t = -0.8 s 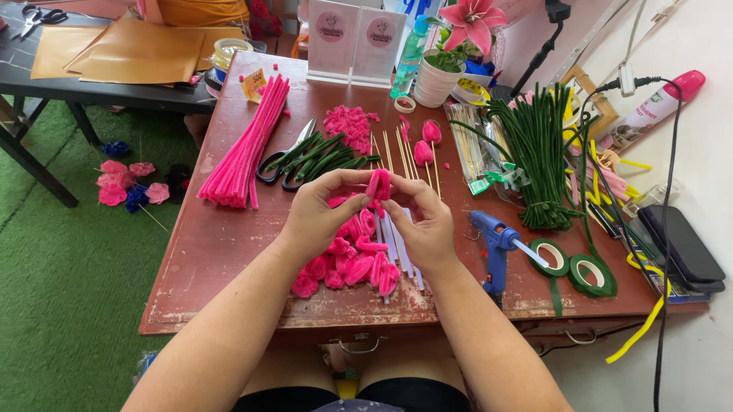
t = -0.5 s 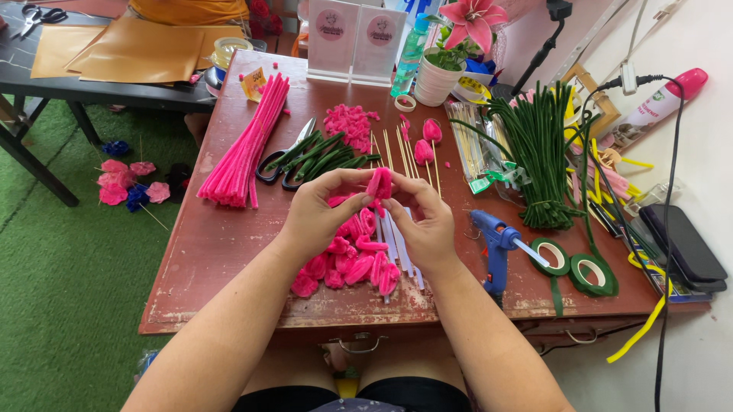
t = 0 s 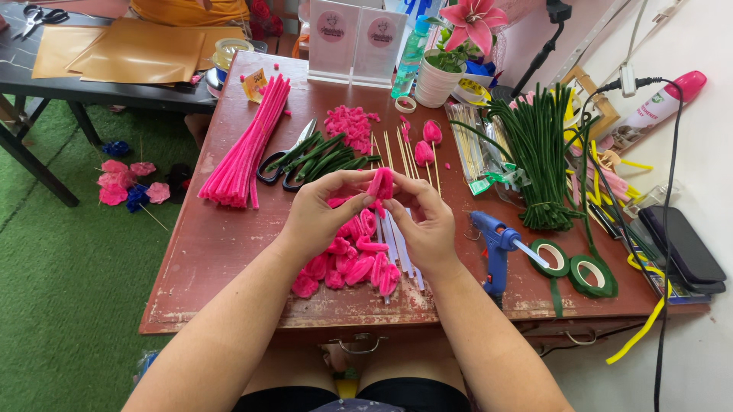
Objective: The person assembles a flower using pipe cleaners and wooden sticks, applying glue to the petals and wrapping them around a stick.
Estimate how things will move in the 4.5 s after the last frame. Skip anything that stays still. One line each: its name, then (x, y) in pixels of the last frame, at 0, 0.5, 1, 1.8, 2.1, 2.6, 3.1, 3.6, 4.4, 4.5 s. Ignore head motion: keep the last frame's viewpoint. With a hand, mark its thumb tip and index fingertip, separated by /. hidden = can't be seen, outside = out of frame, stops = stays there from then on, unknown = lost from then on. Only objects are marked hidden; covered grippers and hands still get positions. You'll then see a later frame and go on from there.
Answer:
left hand: (378, 197)/(377, 170) (379, 197)/(379, 170) (379, 196)/(381, 172) (374, 196)/(383, 181) (376, 198)/(380, 188) (372, 197)/(379, 192) (373, 194)/(372, 174) stops
right hand: (382, 198)/(391, 170) (383, 199)/(394, 170) (386, 199)/(398, 171) (387, 197)/(397, 192) (390, 201)/(397, 198) (390, 200)/(395, 201) (393, 195)/(396, 181) (388, 194)/(388, 179) (396, 190)/(391, 182) (398, 190)/(393, 181)

